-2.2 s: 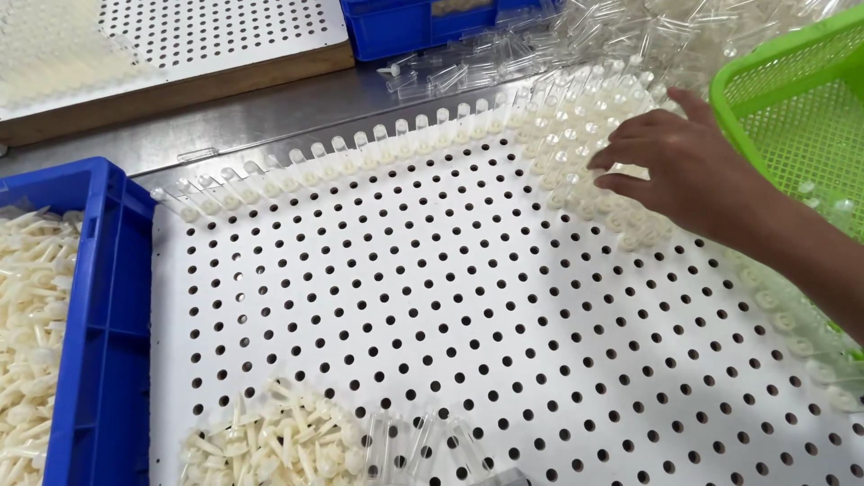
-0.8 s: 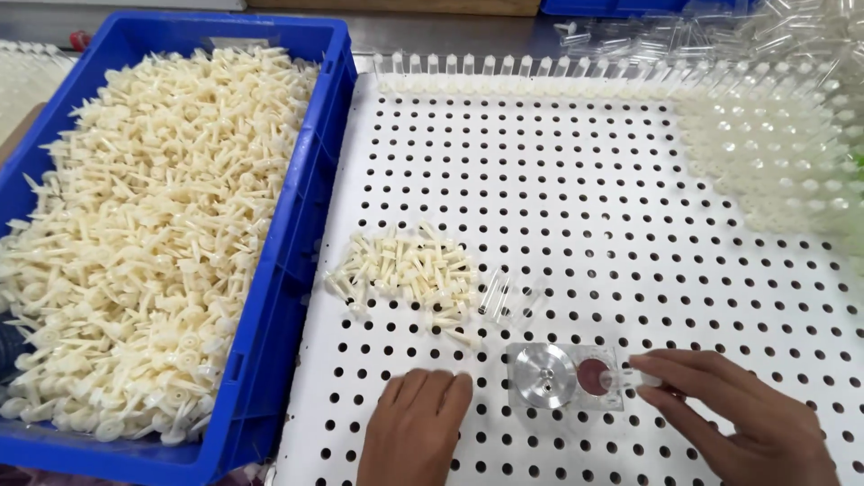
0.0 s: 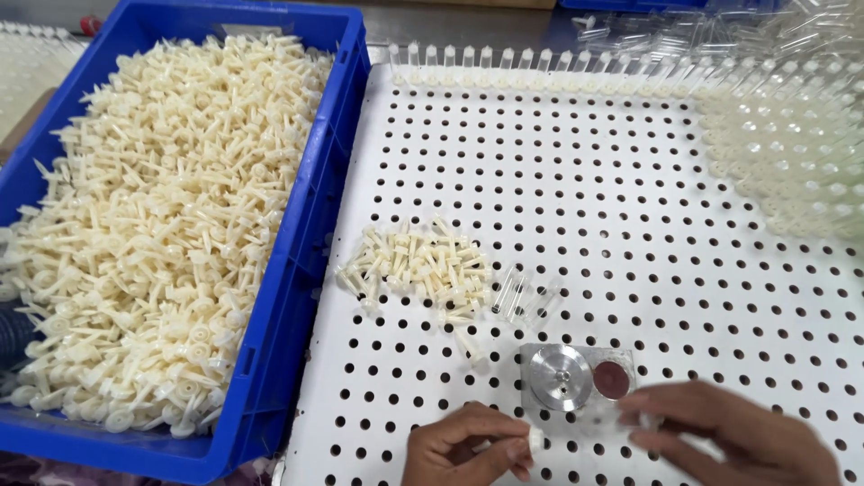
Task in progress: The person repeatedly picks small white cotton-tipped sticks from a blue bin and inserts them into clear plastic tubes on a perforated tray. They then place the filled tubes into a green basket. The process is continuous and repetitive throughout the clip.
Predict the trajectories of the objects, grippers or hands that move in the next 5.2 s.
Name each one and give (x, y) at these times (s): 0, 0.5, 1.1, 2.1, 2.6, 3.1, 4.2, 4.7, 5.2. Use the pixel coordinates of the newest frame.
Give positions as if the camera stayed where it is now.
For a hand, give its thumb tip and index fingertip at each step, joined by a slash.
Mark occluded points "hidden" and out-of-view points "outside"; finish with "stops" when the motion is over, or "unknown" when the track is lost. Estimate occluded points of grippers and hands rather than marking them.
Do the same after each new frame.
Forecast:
clear plastic tube: (614, 423) (592, 446) (780, 258) hidden hidden hidden hidden hidden hidden
white plastic stick: (532, 440) (566, 452) (759, 260) hidden hidden hidden hidden hidden hidden
clear plastic tube: hidden hidden hidden (659, 304) (679, 366) (630, 381) (612, 460) (598, 451) (588, 443)
left hand: (515, 439)/(520, 429) (550, 464)/(551, 445) (457, 374)/(456, 337) unknown
right hand: (643, 434)/(639, 403) (620, 442)/(621, 423) (793, 290)/(804, 259) (661, 328)/(651, 309) (684, 386)/(680, 353) (652, 400)/(641, 358) (651, 459)/(651, 438) (631, 444)/(642, 440) (611, 435)/(621, 437)

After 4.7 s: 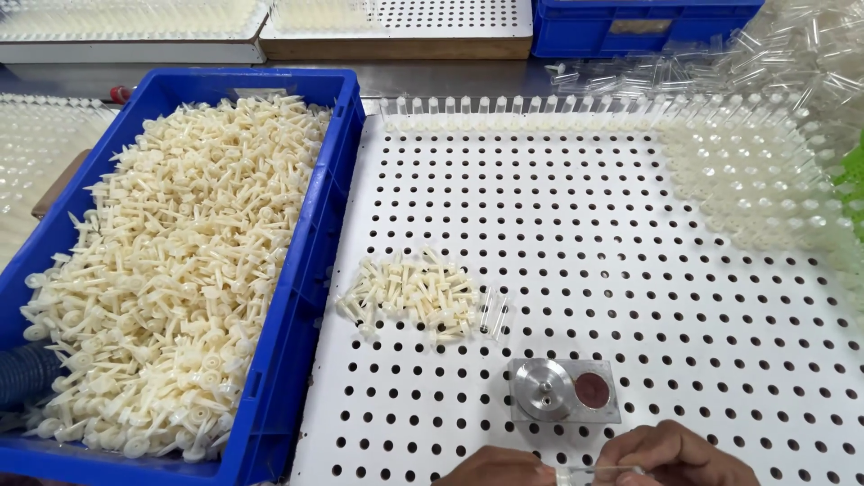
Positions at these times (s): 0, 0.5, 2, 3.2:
clear plastic tube: (594, 474) (583, 466) (739, 249) hidden
white plastic stick: (558, 476) (556, 469) (725, 249) hidden
clear plastic tube: (499, 316) (499, 316) hidden (621, 405)
right hand: (625, 465)/(635, 461) (605, 457)/(614, 459) (714, 267)/(711, 233) (643, 421)/(638, 391)

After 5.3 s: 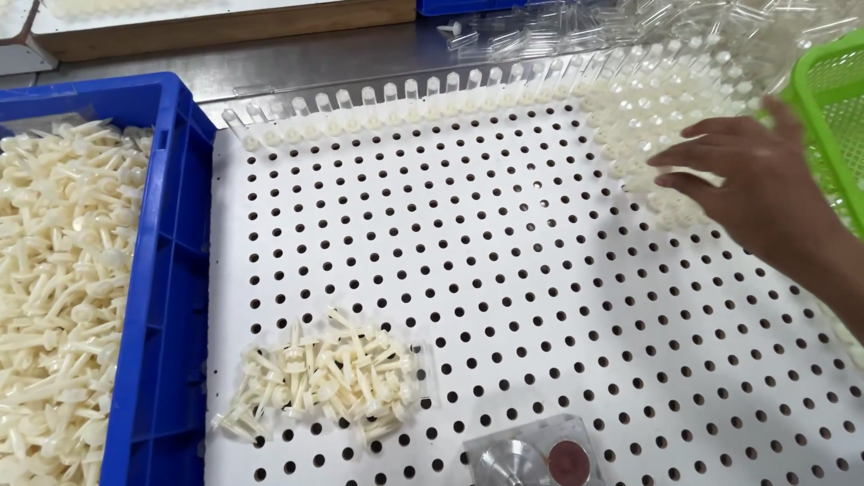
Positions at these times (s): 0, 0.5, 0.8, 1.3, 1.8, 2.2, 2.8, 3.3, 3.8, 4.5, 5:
clear plastic tube: hidden (819, 202) (764, 249) (611, 383) (552, 426) (548, 481) outside (625, 214) hidden hidden hidden
white plastic stick: hidden hidden hidden (338, 474) outside outside outside (617, 227) hidden hidden hidden
clear plastic tube: (420, 375) (420, 375) (420, 375) (420, 375) (420, 375) (420, 375) (420, 375) (420, 375) (420, 375) (470, 350) (612, 400)
right hand: (668, 185)/(665, 164) (848, 197)/outside unknown

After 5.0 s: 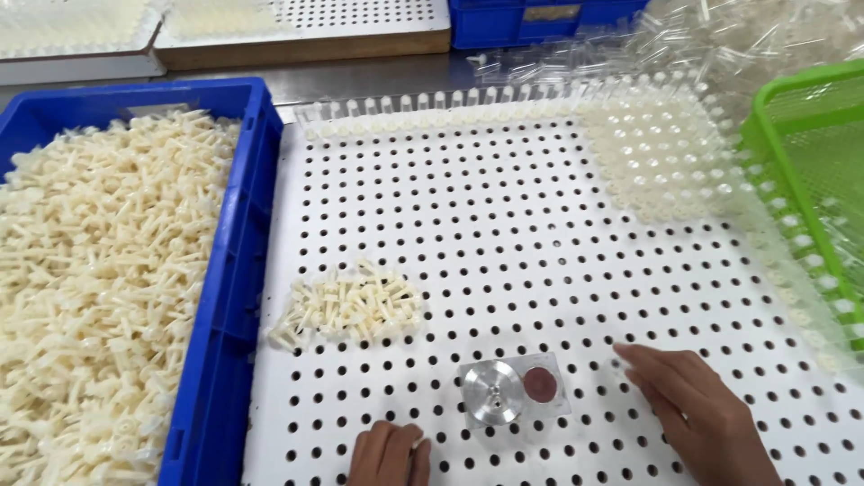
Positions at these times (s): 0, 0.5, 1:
clear plastic tube: (621, 362) (566, 381) (562, 386)
white plastic stick: (417, 443) (427, 439) (440, 460)
left hand: (419, 447)/(417, 435) (428, 440)/(424, 429) (448, 456)/(445, 443)
right hand: (639, 383)/(632, 350) (591, 398)/(580, 364) (583, 401)/(580, 376)

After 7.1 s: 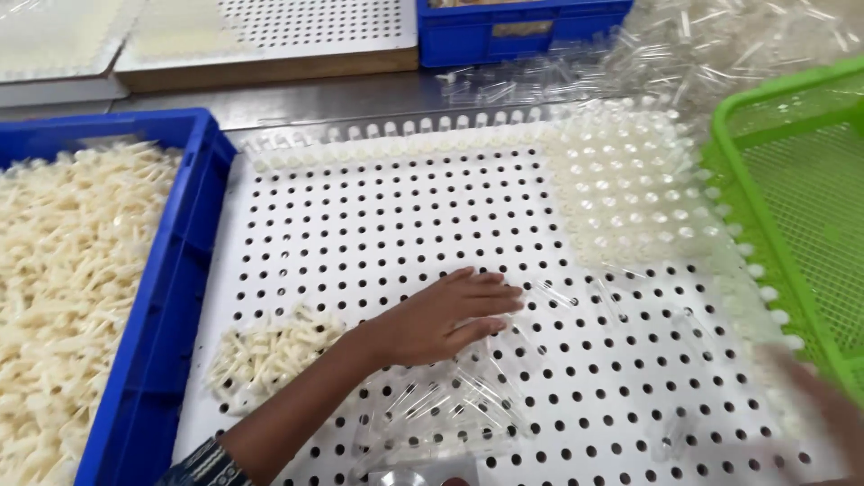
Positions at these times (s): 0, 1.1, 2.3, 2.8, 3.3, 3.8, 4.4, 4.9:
bunch of clear plastic tubes: (452, 392) (450, 372) stops
clear plastic tube: hidden hidden (539, 317) (613, 423) (521, 468) (522, 471) outside (539, 460)
white plastic stick: hidden hidden hidden outside outside outside outside (517, 465)
left hand: (505, 322)/(525, 301) (385, 289)/(388, 278) (278, 431)/(274, 409) outside outside outside outside outside/(386, 467)
right hand: (746, 430)/(797, 359) (563, 327)/(566, 280) (535, 334)/(542, 303) (616, 436)/(615, 402) (542, 484)/(535, 442) (536, 481)/(536, 452) outside (571, 455)/(572, 448)

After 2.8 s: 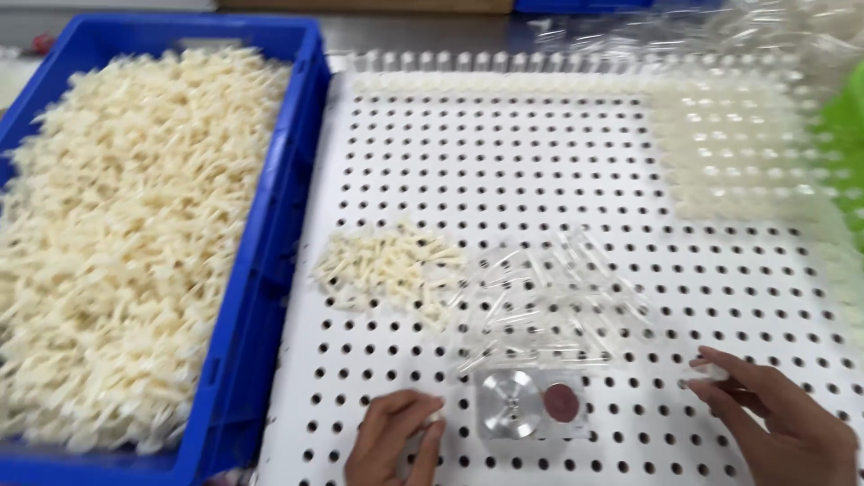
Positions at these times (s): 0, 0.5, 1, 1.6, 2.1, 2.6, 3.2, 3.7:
clear plastic tube: (699, 375) (602, 405) (601, 409) (571, 465) (624, 398) outside hidden hidden
white plastic stick: (435, 416) (445, 414) (451, 426) (534, 475) (601, 401) (851, 236) hidden hidden
clear plastic tube: hidden hidden hidden hidden (633, 219) (633, 219) (649, 200) (666, 362)
left hand: (436, 424)/(435, 401) (446, 423)/(447, 399) (459, 436)/(457, 411) (519, 485)/(515, 467) (470, 432)/(455, 394) (367, 349)/(366, 322) (367, 347)/(368, 314) (416, 435)/(413, 417)
right hand: (702, 387)/(704, 356) (625, 421)/(619, 383) (617, 419)/(618, 393) (597, 460)/(599, 443) (661, 396)/(659, 391) outside (644, 218)/(653, 201) (677, 377)/(679, 351)

